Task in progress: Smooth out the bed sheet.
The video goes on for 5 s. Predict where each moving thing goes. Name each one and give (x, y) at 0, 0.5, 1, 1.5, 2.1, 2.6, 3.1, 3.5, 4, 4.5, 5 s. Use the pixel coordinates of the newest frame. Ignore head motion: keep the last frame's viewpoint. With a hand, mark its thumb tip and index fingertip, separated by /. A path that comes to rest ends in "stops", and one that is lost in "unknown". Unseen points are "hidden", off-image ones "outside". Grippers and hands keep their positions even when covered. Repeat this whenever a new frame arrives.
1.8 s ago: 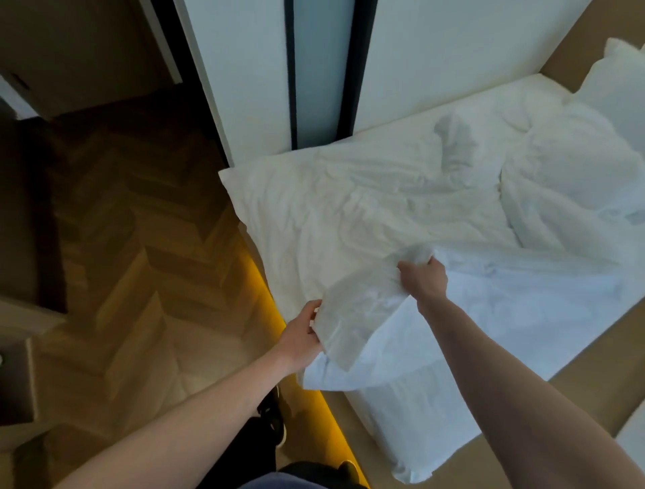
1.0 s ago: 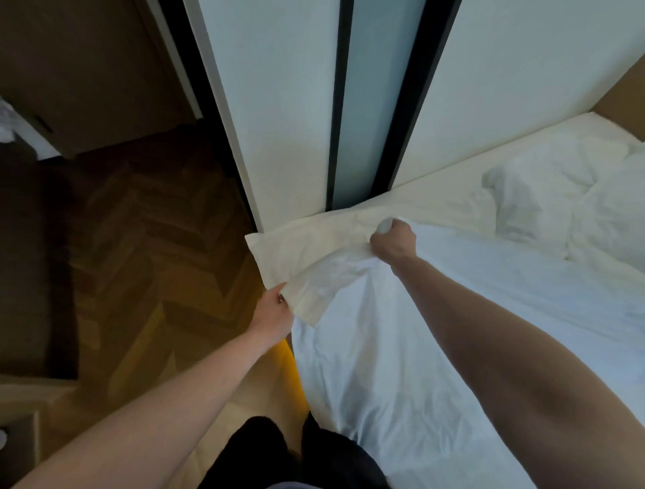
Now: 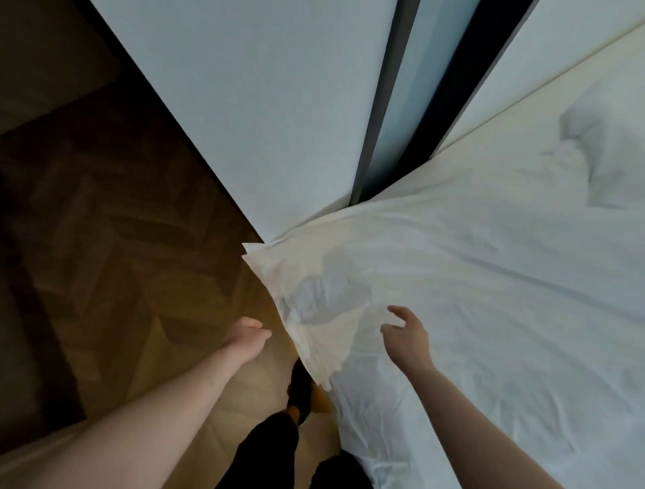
white duvet: (494, 277) (494, 277) (494, 277) (491, 329) outside outside (618, 434) (545, 352) outside (592, 327) (573, 314)
left hand: (269, 332)/(262, 327) (349, 425)/(334, 425) outside outside outside outside outside (380, 404)/(371, 374) (526, 346)/(482, 316) (582, 339)/(585, 323) (535, 332)/(521, 287)
right hand: (386, 328)/(387, 309) (468, 453)/(509, 467) (492, 475)/(489, 473) outside outside outside outside/(500, 460) (452, 398)/(463, 375) (586, 345)/(607, 353) outside (612, 291)/(628, 321)

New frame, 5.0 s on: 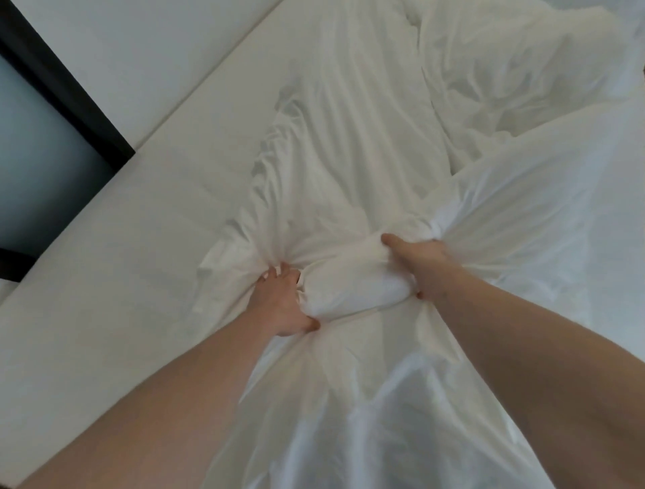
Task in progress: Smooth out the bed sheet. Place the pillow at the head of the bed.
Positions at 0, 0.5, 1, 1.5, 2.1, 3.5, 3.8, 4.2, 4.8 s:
white duvet: (393, 262) (405, 254) (356, 243) (338, 245) (323, 314) (308, 336) (344, 336) (358, 331) (369, 365)
left hand: (322, 327)/(297, 272) (338, 316)/(314, 269) (204, 288)/(188, 294) outside/(67, 451) outside outside outside outside outside
right hand: (380, 232)/(423, 252) (432, 259)/(432, 254) (312, 103)/(305, 66) (250, 343)/(277, 297) outside outside outside outside outside

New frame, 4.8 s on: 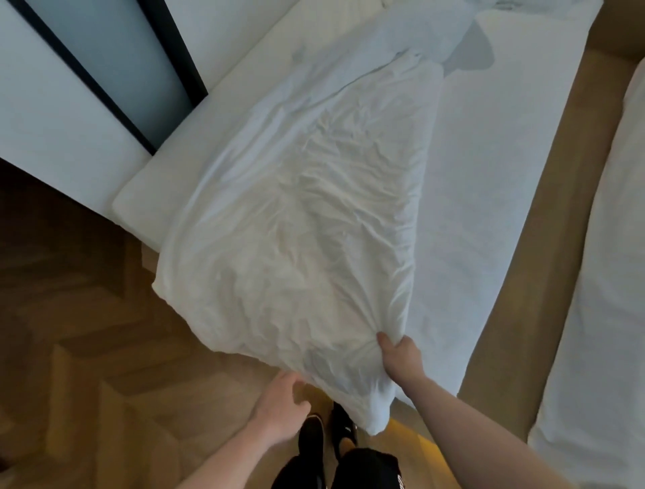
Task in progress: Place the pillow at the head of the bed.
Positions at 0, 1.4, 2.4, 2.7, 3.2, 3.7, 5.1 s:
white duvet: (328, 192) (331, 153) (331, 153) (331, 153) (331, 153) (331, 153) (372, 94)
left hand: (305, 400)/(309, 379) (507, 397)/(479, 356) (596, 119)/(558, 116) outside/(600, 50) outside/(625, 21) outside (433, 84)/(431, 102)
right hand: (380, 332)/(388, 342) outside/(633, 301) outside outside outside outside (465, 37)/(461, 31)

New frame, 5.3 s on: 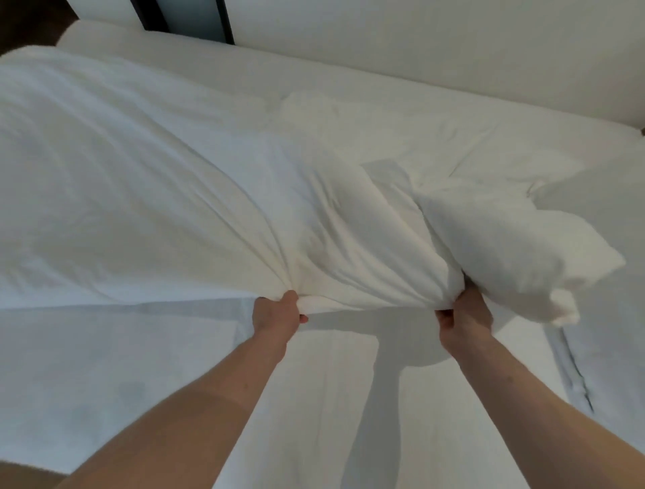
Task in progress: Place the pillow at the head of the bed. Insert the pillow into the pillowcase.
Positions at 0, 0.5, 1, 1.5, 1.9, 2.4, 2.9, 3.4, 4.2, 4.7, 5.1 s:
white duvet: (262, 202) (185, 317) (188, 305) (278, 306) (349, 314) (282, 236) (437, 243) (472, 252) (481, 297) stops
white pillow: (610, 292) (610, 292) (610, 292) (610, 292) (610, 292) (610, 292) (610, 292) outside outside (583, 229) (642, 211)
left hand: (290, 292)/(284, 301) outside (345, 377)/(337, 379) (345, 395)/(331, 329) (344, 184)/(335, 147) (404, 291)/(387, 247) (620, 301)/(579, 237) (535, 261)/(531, 255) (588, 318)/(570, 296) (466, 422)/(435, 409) (614, 318)/(499, 280)
right hand: (456, 277)/(461, 275) outside outside/(636, 484) outside outside (626, 367)/outside outside outside outside (562, 349)/(627, 344) (590, 382)/(642, 338)

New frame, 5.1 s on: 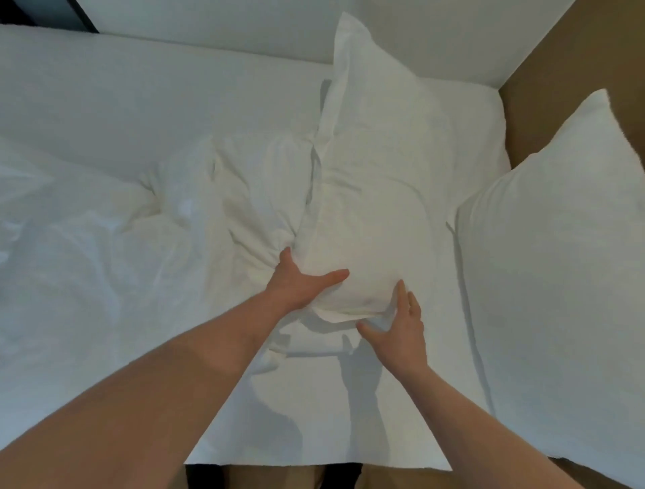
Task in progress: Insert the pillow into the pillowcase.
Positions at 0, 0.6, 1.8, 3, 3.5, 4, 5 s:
white duvet: (151, 267) (151, 267) (151, 267) (50, 328) (99, 341) (154, 305) (203, 347)
white pillow: (378, 181) (551, 162) (497, 184) stops
left hand: (345, 271)/(294, 249) (620, 258)/(629, 210) (212, 381)/(179, 394) (132, 471)/outside (169, 443)/(164, 415) (242, 304)/(228, 275) (294, 271)/(290, 255)
right hand: (357, 321)/(403, 281) (502, 274)/(506, 274) (323, 329)/(360, 330) (316, 351)/(344, 340) outside (356, 326)/(400, 312) (363, 466)/(364, 466)

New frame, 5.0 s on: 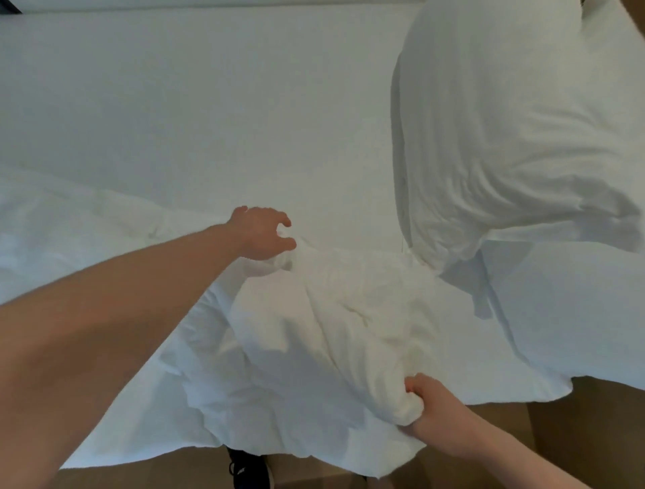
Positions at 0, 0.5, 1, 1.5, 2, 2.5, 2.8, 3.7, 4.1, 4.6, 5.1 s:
white duvet: (217, 333) (218, 341) (231, 319) (203, 244) (187, 249) (219, 227) (207, 231) (209, 278) (234, 285) (235, 275) (249, 283)
left hand: (295, 240)/(288, 225) (279, 290)/(264, 263) (237, 251)/(227, 245) (233, 199)/(198, 162) (198, 214)/(193, 206) (238, 175)/(230, 140) (279, 304)/(268, 262) (277, 393)/(265, 386) (284, 212)/(276, 190) (275, 188)/(263, 153) (290, 249)/(290, 243)
right hand: (399, 417)/(399, 418) (384, 279)/(424, 276) (396, 281)/(411, 274) (346, 203)/(389, 180) (378, 210)/(396, 188) (366, 173)/(416, 143) (369, 256)/(411, 245) (419, 363)/(424, 362) (386, 188)/(421, 179) (396, 215)/(384, 212) (404, 234)/(394, 267)

